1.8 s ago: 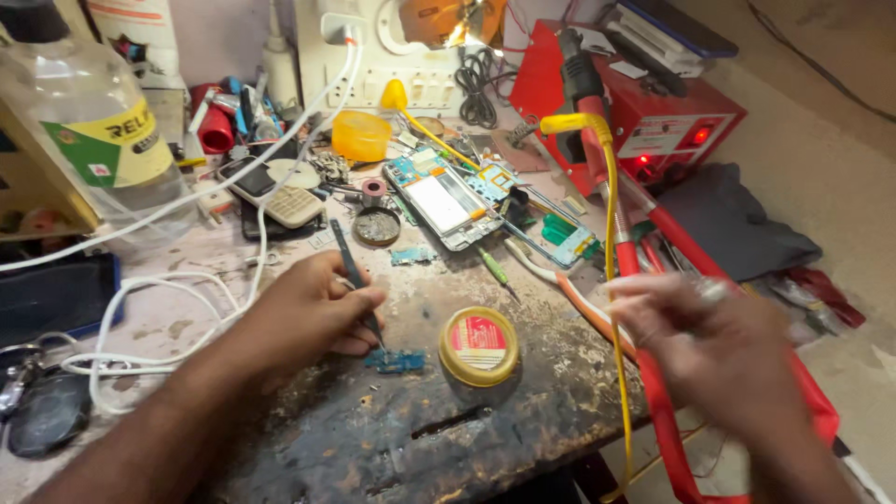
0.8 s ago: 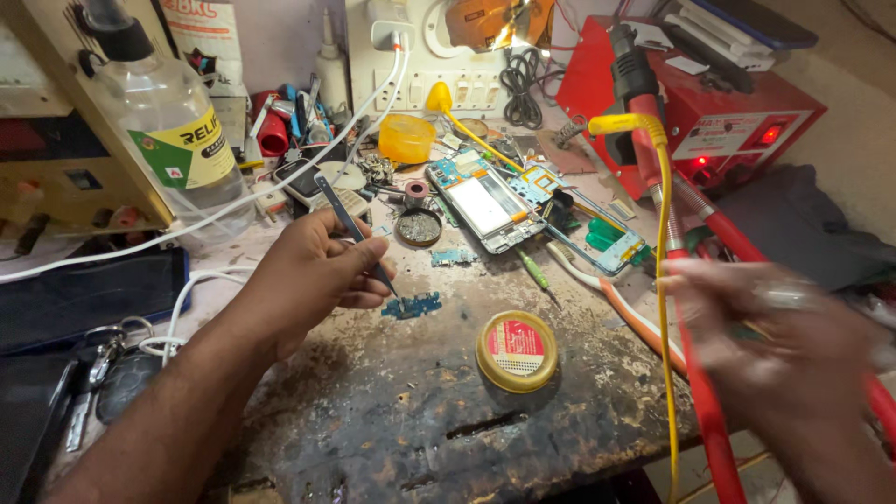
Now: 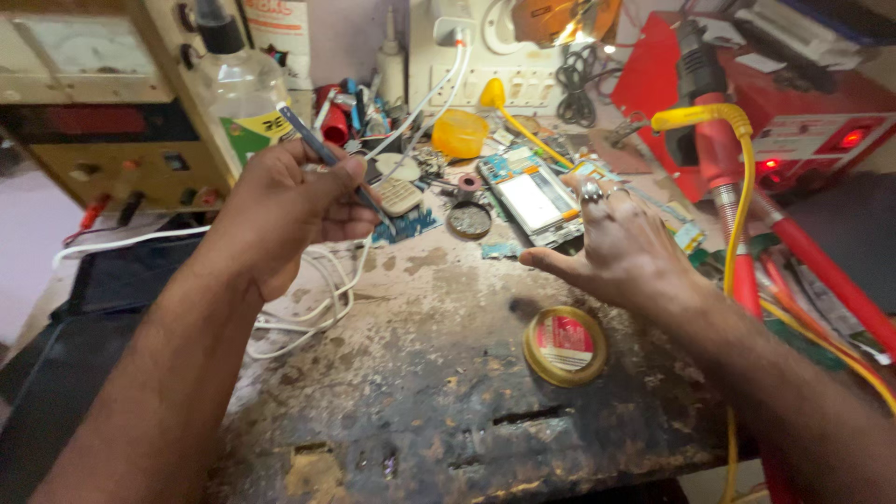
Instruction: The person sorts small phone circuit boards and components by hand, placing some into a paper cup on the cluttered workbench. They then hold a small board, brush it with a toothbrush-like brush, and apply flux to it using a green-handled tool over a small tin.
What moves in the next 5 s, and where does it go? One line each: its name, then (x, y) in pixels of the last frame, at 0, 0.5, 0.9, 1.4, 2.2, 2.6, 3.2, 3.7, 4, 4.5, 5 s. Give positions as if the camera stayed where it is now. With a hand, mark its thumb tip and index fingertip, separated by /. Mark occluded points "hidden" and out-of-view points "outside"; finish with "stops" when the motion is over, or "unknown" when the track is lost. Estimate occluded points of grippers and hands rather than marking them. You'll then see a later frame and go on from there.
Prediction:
dark metal tweezers: (333, 162) (341, 170) (366, 186) (407, 219) (424, 238) (427, 245) (425, 252) (415, 234) (411, 229) (393, 210) (407, 214)
small dark blue circuit board: (405, 227) (412, 232) (428, 253) (456, 292) (465, 312) (466, 316) (463, 324) (461, 305) (460, 292) (462, 263) (475, 266)
green-handled tool: (593, 268) (593, 268) (593, 268) (593, 268) (593, 268) (593, 268) (577, 111) (491, 96) (512, 84) (588, 150) (532, 295)
opened smartphone with exposed battery: (532, 196) (538, 174) (524, 194) (524, 205) stops
left hand: (356, 165)/(352, 170) (365, 170)/(364, 175) (388, 188)/(383, 193) (431, 228)/(425, 234) (446, 249)/(439, 249) (448, 255)/(440, 254) (447, 259)/(437, 259) (439, 244)/(425, 239) (433, 232)/(419, 229) (418, 207)/(404, 211) (430, 207)/(417, 211)
right hand: (530, 262)/(576, 174) (559, 201)/(579, 167) (529, 249)/(562, 187) (681, 333)/(667, 309) (807, 302)/(825, 297) (749, 290)/(751, 276) (560, 152)/(571, 106) (470, 111)/(485, 107) (491, 92)/(501, 88) (596, 160)/(592, 148) (553, 325)/(567, 313)

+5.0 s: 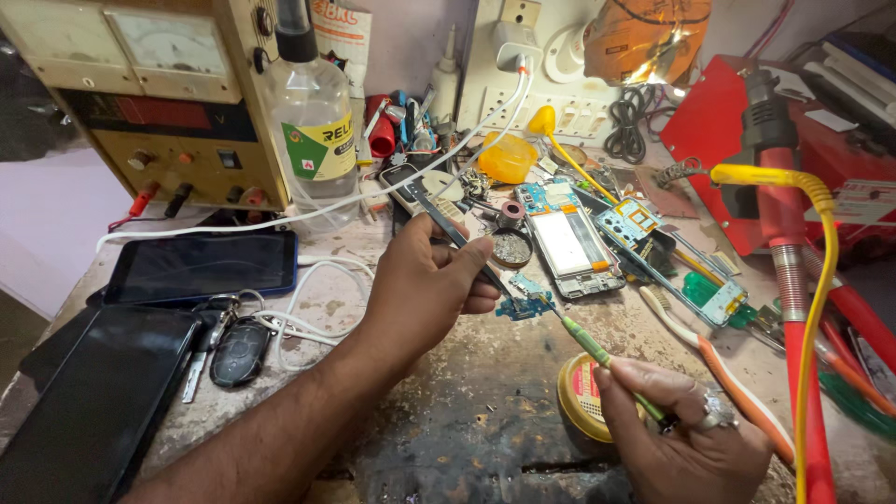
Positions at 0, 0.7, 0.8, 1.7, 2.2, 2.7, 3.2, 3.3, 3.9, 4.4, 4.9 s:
dark metal tweezers: (461, 242) (458, 240) (459, 240) (459, 239) (457, 236) (460, 235) (476, 215) (498, 238) (608, 404) stops
small dark blue circuit board: (525, 305) (524, 306) (523, 306) (526, 308) (525, 306) (526, 310) (537, 296) (558, 294) (599, 314) (590, 308) (594, 307)
green-handled tool: (599, 354) (597, 358) (590, 359) (604, 350) (603, 355) (603, 355) (650, 346) (650, 338) (661, 361) (641, 365) (639, 359)
left hand: (487, 239)/(470, 240) (483, 239)/(465, 239) (483, 242)/(467, 240) (485, 239)/(470, 237) (484, 238)/(468, 237) (489, 241)/(471, 237) (512, 252)/(488, 230) (533, 275)/(512, 238) (607, 415)/(624, 400) (610, 410)/(625, 397) (600, 405)/(630, 393)
right hand: (604, 380)/(622, 370) (597, 379)/(616, 369) (596, 376)/(615, 367) (613, 372)/(625, 367) (612, 373)/(625, 368) (615, 376)/(625, 370) (654, 364)/(663, 353) (663, 365)/(667, 338) (688, 379)/(700, 361) (665, 390)/(681, 377) (664, 370)/(672, 351)

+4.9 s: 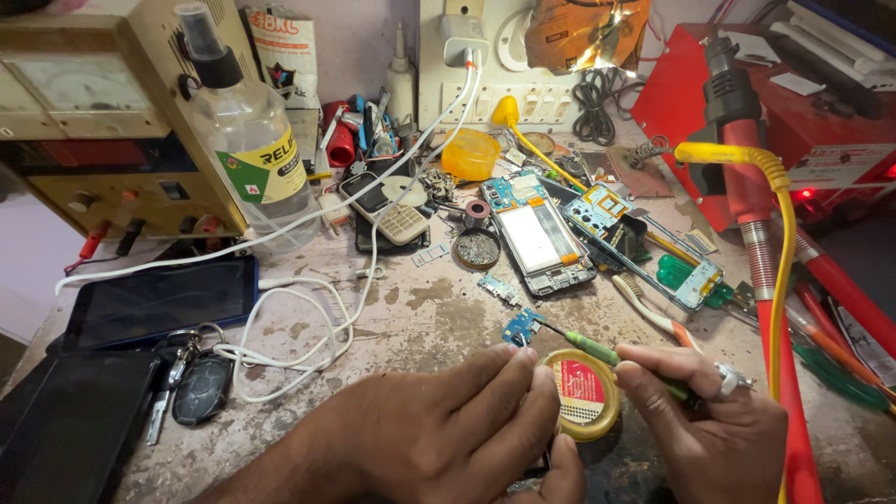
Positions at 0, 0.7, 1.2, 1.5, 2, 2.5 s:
small dark blue circuit board: (522, 326) (526, 327) (532, 330) (533, 335) (559, 364) (555, 360)
green-handled tool: (606, 356) (624, 351) (616, 354) (617, 354) (650, 341) (603, 317)
left hand: (532, 429)/(557, 418) (532, 428)/(555, 423) (533, 433)/(557, 427) (530, 423)/(563, 420) (526, 452)/(570, 435) (524, 452)/(561, 433)
right hand: (626, 369)/(633, 348) (662, 359)/(646, 349) (655, 366)/(645, 359) (655, 362)/(639, 357) (677, 329)/(662, 328) (620, 293)/(606, 307)

